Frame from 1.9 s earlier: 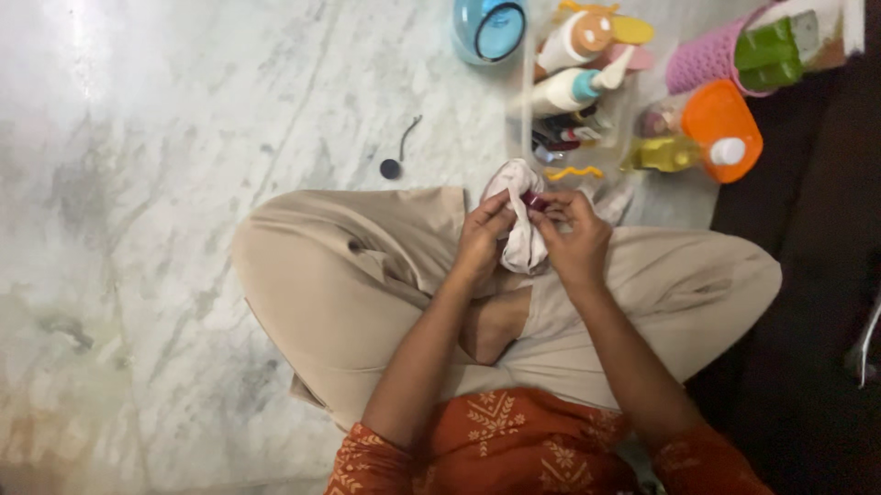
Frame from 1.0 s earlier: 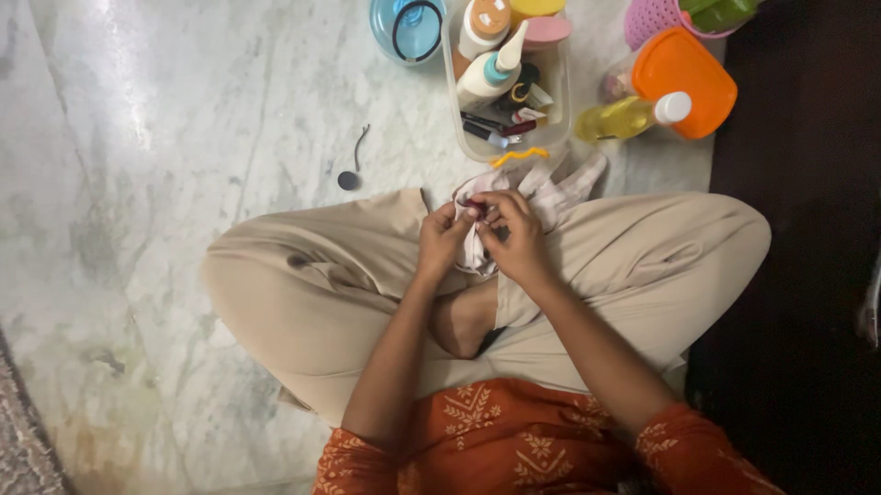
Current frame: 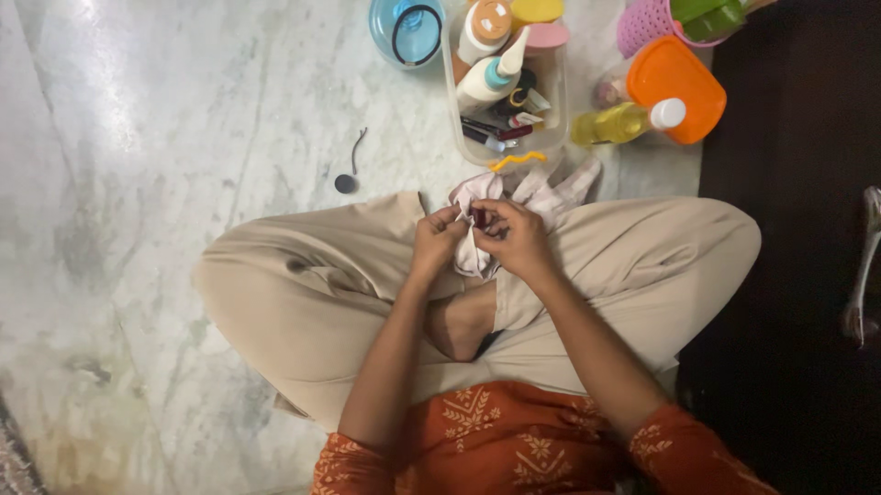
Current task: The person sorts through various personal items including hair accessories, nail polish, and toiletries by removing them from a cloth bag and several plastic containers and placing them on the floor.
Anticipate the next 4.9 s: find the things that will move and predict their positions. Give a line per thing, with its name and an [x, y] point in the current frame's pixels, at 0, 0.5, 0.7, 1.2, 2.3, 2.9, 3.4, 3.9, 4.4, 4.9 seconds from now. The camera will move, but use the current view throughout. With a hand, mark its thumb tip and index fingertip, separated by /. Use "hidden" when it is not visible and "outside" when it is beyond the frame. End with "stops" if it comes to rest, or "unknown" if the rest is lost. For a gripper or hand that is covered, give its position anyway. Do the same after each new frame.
pink and white checked cloth: [507, 199] [514, 196] [497, 214] [501, 217] [484, 232] [516, 204] [529, 201] stops
small maroon jar: [479, 217] [486, 218] [532, 166] hidden hidden [472, 146] stops
small round black jar: [344, 183] [344, 183] [344, 183] [344, 183] [469, 194] [469, 217] [472, 216] [478, 216] [478, 214] [488, 214]
left hand: [466, 222]/[469, 210] [471, 220]/[468, 209] [452, 206]/[458, 197] [461, 213]/[460, 199] [456, 213]/[456, 188] [469, 219]/[471, 209] [463, 209]/[467, 226] [472, 217]/[472, 218] [472, 213]/[478, 221] [480, 213]/[479, 224]
right hand: [475, 231]/[474, 202] [475, 228]/[474, 202] [525, 184]/[520, 152] [486, 147]/[486, 129] [446, 213]/[442, 181] [474, 230]/[459, 208] [481, 228]/[468, 204] [480, 232]/[468, 209] [480, 229]/[471, 207] [485, 231]/[475, 207]

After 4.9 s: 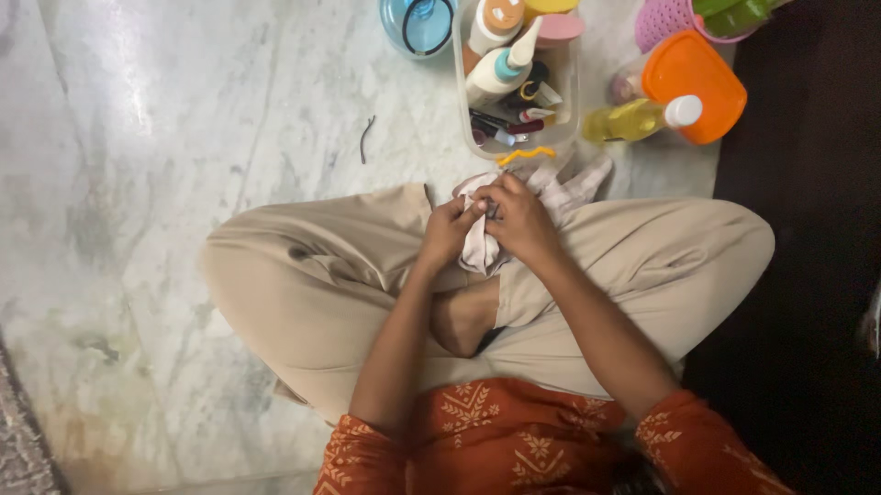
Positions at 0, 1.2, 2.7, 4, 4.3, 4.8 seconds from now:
pink and white checked cloth: [530, 197] [487, 213] [512, 195] [506, 219] [487, 221] [488, 202]
thin black hairpin: [365, 138] [365, 138] hidden [510, 188] [477, 197] [470, 206]
left hand: [483, 205]/[482, 217] [451, 195]/[466, 190] [433, 196]/[440, 192] [478, 218]/[476, 222] [454, 204]/[459, 203] [450, 192]/[451, 186]
right hand: [486, 223]/[477, 198] [444, 141]/[459, 135] [472, 209]/[482, 199] [530, 176]/[534, 172] [503, 198]/[509, 196] [480, 211]/[486, 207]

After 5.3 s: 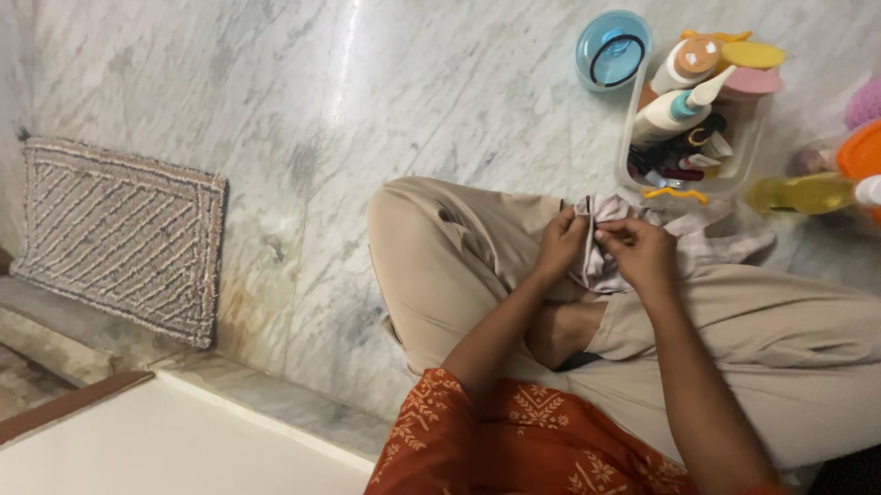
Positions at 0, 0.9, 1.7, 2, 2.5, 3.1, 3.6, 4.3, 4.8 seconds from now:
pink and white checked cloth: [626, 237] [670, 238] [639, 251] [635, 249] [631, 246] [646, 247] [648, 240] [638, 232] [642, 238]
thin black hairpin: [589, 216] [611, 219] [699, 180] [690, 179] [660, 172] hidden hidden hidden hidden
clear toiletry box with yellow handles: [692, 118] [692, 118] [692, 118] [692, 118] [696, 119] [727, 60] hidden hidden hidden
left hand: [583, 218]/[591, 220] [602, 230]/[603, 227] [604, 221]/[608, 222] [603, 220]/[609, 221] [604, 215]/[608, 215] [604, 218]/[605, 210] [604, 215]/[606, 209] [598, 208]/[605, 207] [604, 214]/[610, 210]
right hand: [600, 232]/[604, 227] [620, 225]/[629, 216] [716, 188]/[724, 187] [701, 189]/[706, 180] [667, 198]/[681, 181] [710, 122]/[724, 102] unknown

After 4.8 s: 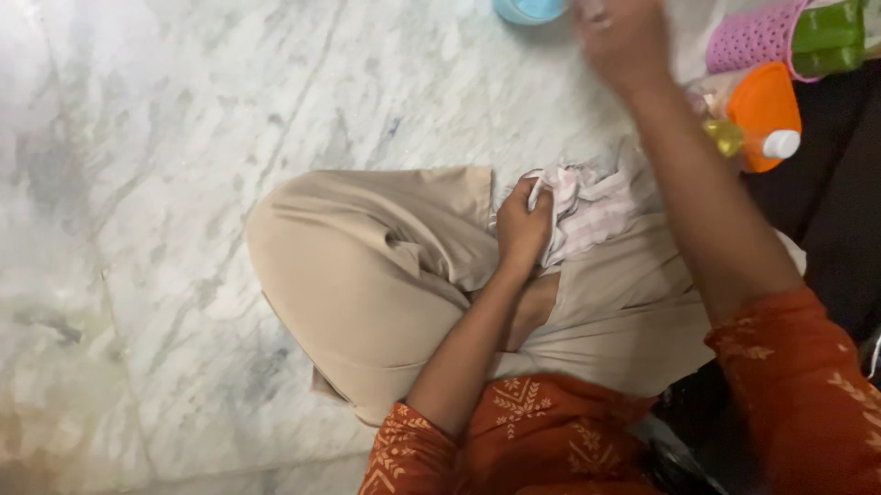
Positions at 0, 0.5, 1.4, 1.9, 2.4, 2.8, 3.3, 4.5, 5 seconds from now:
pink and white checked cloth: [581, 209] [571, 212] [570, 210] [568, 207] [570, 207] [604, 209] [601, 228] stops
yellow oil bottle with white cap: [724, 138] [724, 138] [717, 79] hidden hidden hidden hidden hidden hidden
orange plastic lid: [764, 114] [764, 114] [764, 114] [764, 114] [764, 114] [750, 113] [648, 112] [657, 108] [640, 102]
small clear plastic container: [710, 96] [710, 96] [710, 96] [710, 96] [710, 96] [702, 118] [622, 136] [532, 143] [545, 138]
left hand: [545, 189]/[542, 180] [510, 182]/[517, 179] [494, 187]/[509, 188] [494, 191]/[506, 194] [489, 188]/[492, 185] [540, 209]/[548, 189] [551, 216]/[551, 182] [546, 176]/[522, 115] [546, 188]/[556, 138]
right hand: [577, 12]/outside [597, 30]/[601, 5] [785, 98]/[800, 86] unknown

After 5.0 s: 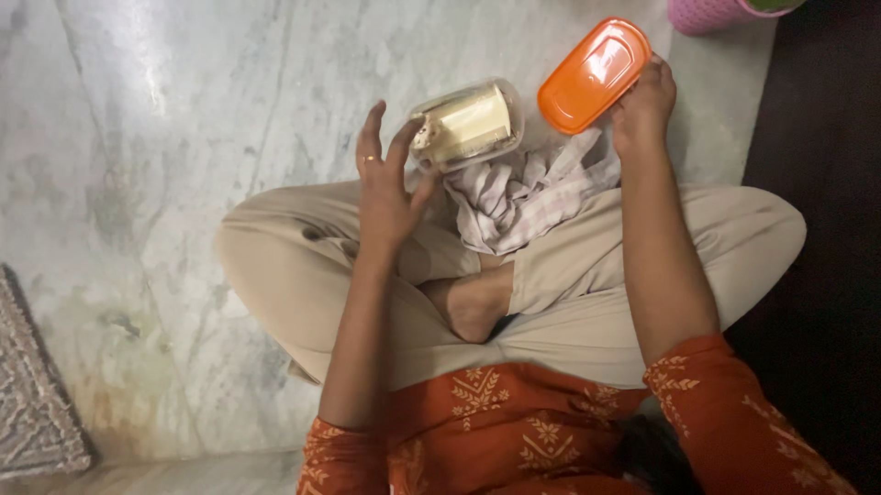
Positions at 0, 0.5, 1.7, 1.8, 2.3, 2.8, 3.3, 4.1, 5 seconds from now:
orange plastic lid: [593, 76] [584, 76] [561, 79] stops
small cream hair claw clip: [423, 133] hidden [364, 137] [368, 134] stops
pale yellow flat packet: [474, 121] [474, 121] [449, 131] [450, 130] [655, 65] [633, 89] stops
newspaper-wrapped bundle: hidden hidden hidden hidden [457, 127] [457, 127] [455, 119] [451, 125] [435, 136]
left hand: [435, 171]/[415, 121] [428, 149]/[434, 110] [352, 144]/[350, 134] [353, 142]/[352, 132] [356, 173]/[341, 110] [366, 150]/[351, 96] [425, 174]/[396, 106] [452, 188]/[406, 114] [446, 185]/[393, 111]
right hand: [655, 61]/[640, 50] [633, 59]/[636, 42] [479, 141]/[502, 129] [481, 138]/[501, 132] [662, 102]/[633, 100] [566, 112]/[572, 86] [450, 140]/[499, 85] [449, 139]/[474, 73] [439, 146]/[450, 104]

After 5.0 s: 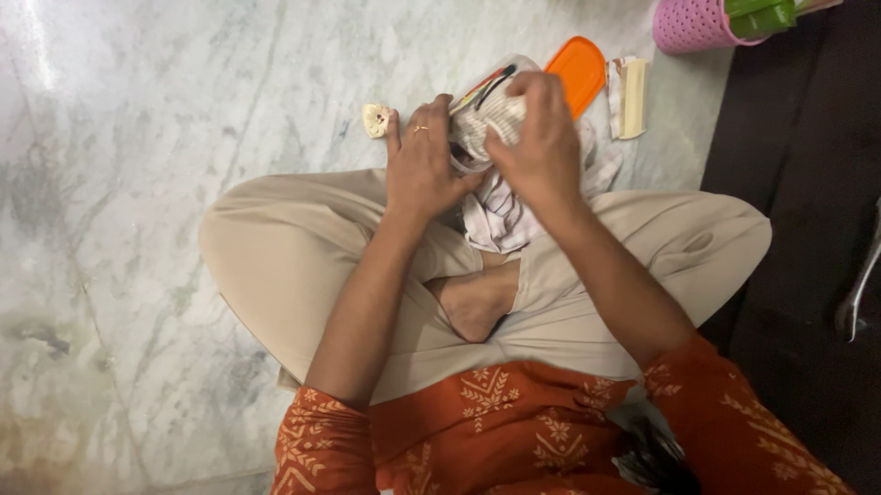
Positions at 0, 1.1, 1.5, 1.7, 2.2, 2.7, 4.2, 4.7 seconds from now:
small clear plastic container: [489, 115] [496, 140] [505, 140] [502, 138] [501, 135] [493, 129] [506, 144] [504, 144]
newspaper-wrapped bundle: [493, 121] [508, 41] stops
orange and silver packet: hidden [493, 131] [507, 131] [498, 133] [540, 144] [592, 97] [606, 34] [606, 34]
black hair accessory with gold rings: hidden hidden hidden hidden [489, 124] [489, 124] [481, 141] [479, 148]
left hand: [484, 173]/[441, 94] [465, 190]/[458, 110] [468, 192]/[469, 114] [475, 196]/[466, 117] [473, 189]/[458, 110] [475, 190]/[451, 111] [469, 199]/[474, 120] [466, 201]/[475, 122]
right hand: [492, 132]/[516, 88] [577, 52]/[594, 23] [516, 163]/[528, 124] [508, 147]/[534, 110] [547, 181]/[551, 176] [610, 134]/[617, 115] [509, 152]/[506, 124] [506, 160]/[502, 152]

